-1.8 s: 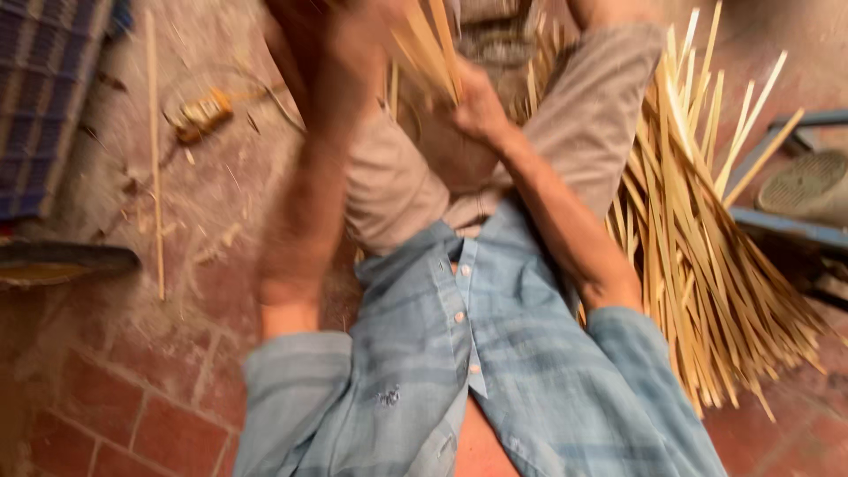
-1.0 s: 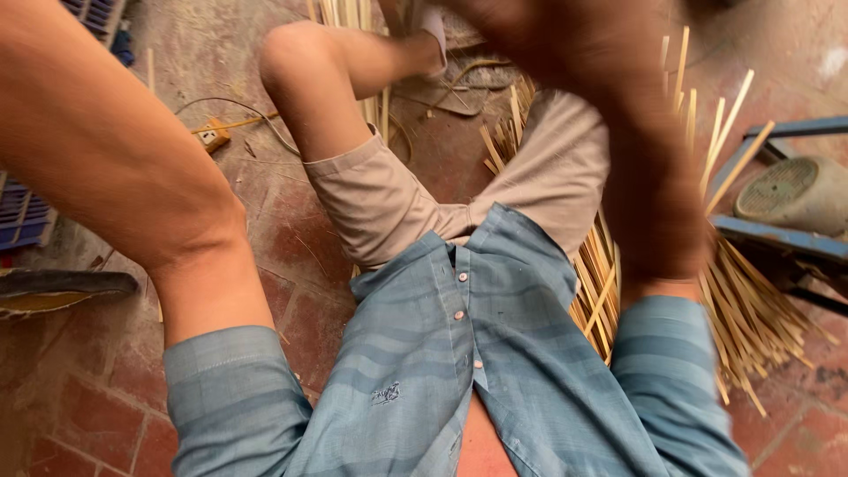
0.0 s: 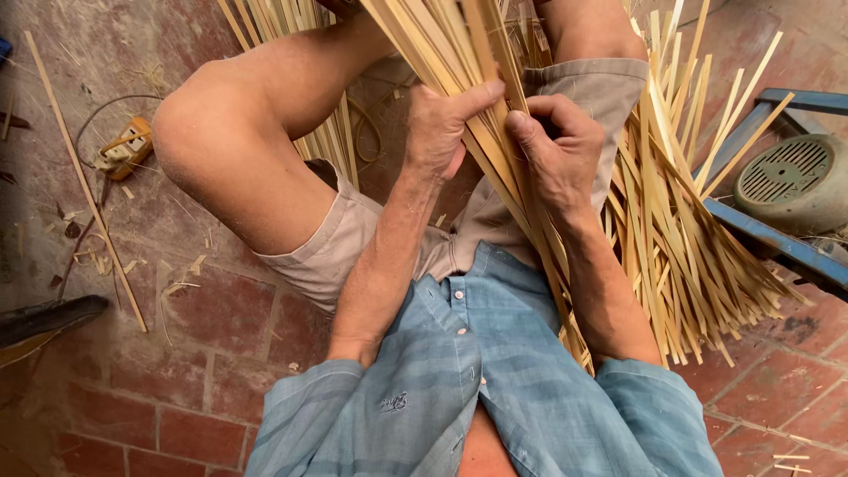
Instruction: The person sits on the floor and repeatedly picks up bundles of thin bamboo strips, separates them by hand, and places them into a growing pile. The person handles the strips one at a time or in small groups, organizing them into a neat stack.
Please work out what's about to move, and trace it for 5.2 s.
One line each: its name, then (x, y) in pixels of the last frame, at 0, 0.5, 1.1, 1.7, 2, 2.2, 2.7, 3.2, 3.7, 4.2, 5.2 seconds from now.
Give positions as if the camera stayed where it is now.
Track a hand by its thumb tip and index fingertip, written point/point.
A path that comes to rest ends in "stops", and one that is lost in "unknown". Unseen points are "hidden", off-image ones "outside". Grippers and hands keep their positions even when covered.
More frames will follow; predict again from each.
bundle of bamboo strips: (504, 146) (497, 151) (500, 146) (486, 150) (481, 143) (481, 146) (489, 144) (488, 148) (485, 143) (495, 150) (494, 157)
thin bamboo strip: (523, 119) (529, 131) (546, 129) (608, 156) (607, 140) (600, 143) (640, 187) hidden hidden hidden hidden
thin bamboo strip: hidden hidden hidden (519, 136) (508, 120) (510, 122) (527, 142) (618, 193) (599, 153) hidden hidden
thin bamboo strip: hidden hidden hidden hidden hidden hidden hidden hidden (501, 113) (532, 143) (612, 192)
left hand: (492, 90)/(493, 70) (497, 91)/(493, 76) (500, 98)/(495, 83) (491, 100)/(486, 88) (495, 107)/(488, 91) (498, 108)/(490, 91) (503, 105)/(500, 92) (502, 108)/(496, 99) (506, 110)/(498, 96) (509, 114)/(506, 103) (507, 116)/(504, 102)
right hand: (516, 116)/(520, 111) (514, 123)/(518, 114) (545, 104)/(540, 104) (579, 100)/(585, 85) (547, 16)/(550, 11) outside/(547, 22) (601, 151)/(629, 131) (575, 107)/(585, 83) (532, 3)/(544, 24) (550, 152)/(555, 138) (580, 98)/(579, 108)

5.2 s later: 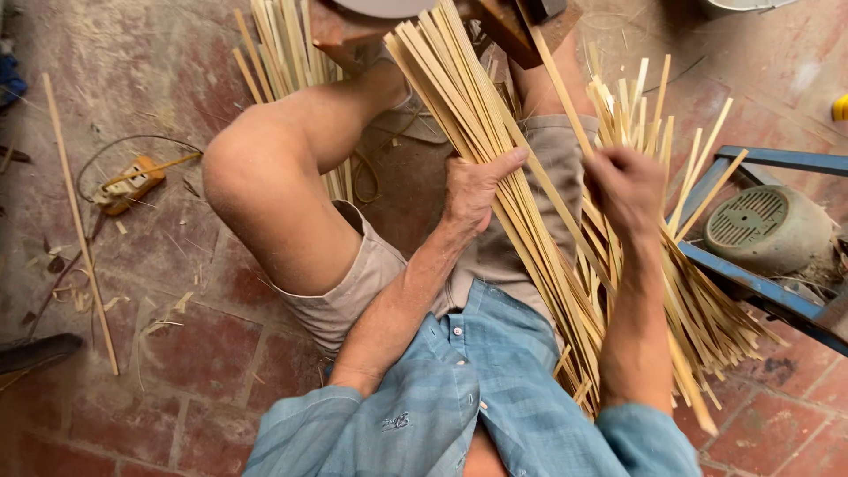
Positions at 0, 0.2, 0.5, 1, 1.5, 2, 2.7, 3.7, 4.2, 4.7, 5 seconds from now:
thin bamboo strip: (550, 192) (558, 201) (603, 219) (616, 217) (601, 189) hidden hidden hidden hidden hidden hidden
thin bamboo strip: hidden hidden hidden hidden (526, 164) (545, 186) (613, 203) hidden hidden hidden hidden
thin bamboo strip: hidden hidden hidden hidden hidden hidden hidden (620, 231) (606, 196) hidden hidden
thin bamboo strip: hidden hidden hidden hidden hidden hidden hidden (502, 183) (517, 165) (540, 178) (631, 253)
left hand: (522, 155)/(519, 143) (527, 161)/(523, 147) (521, 157)/(517, 146) (520, 156)/(516, 142) (522, 156)/(517, 140) (528, 156)/(523, 146) (525, 154)/(517, 142) (505, 132)/(503, 134) (513, 150)/(510, 133) (524, 144)/(521, 137) (522, 159)/(520, 145)
right hand: (588, 141)/(587, 150) (586, 201)/(597, 180) (576, 173)/(580, 158) (587, 147)/(580, 142) (545, 51)/(541, 65) (566, 191)/(578, 162) (542, 61)/(552, 73) (577, 153)/(585, 140) (542, 57)/(552, 75) (550, 181)/(563, 153) (578, 164)/(589, 146)

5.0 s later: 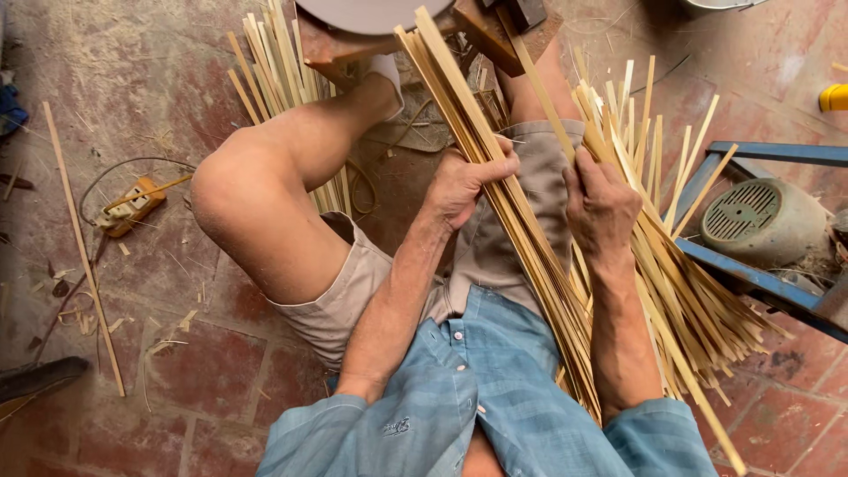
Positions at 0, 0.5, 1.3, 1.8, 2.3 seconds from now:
thin bamboo strip: (623, 252) (603, 213) hidden hidden hidden
thin bamboo strip: hidden hidden (620, 253) (605, 211) hidden
thin bamboo strip: hidden hidden hidden (519, 175) (534, 190)
right hand: (566, 167)/(576, 150) (522, 77)/(537, 89) (573, 182)/(582, 166) (528, 68)/(535, 83) (548, 199)/(568, 175)

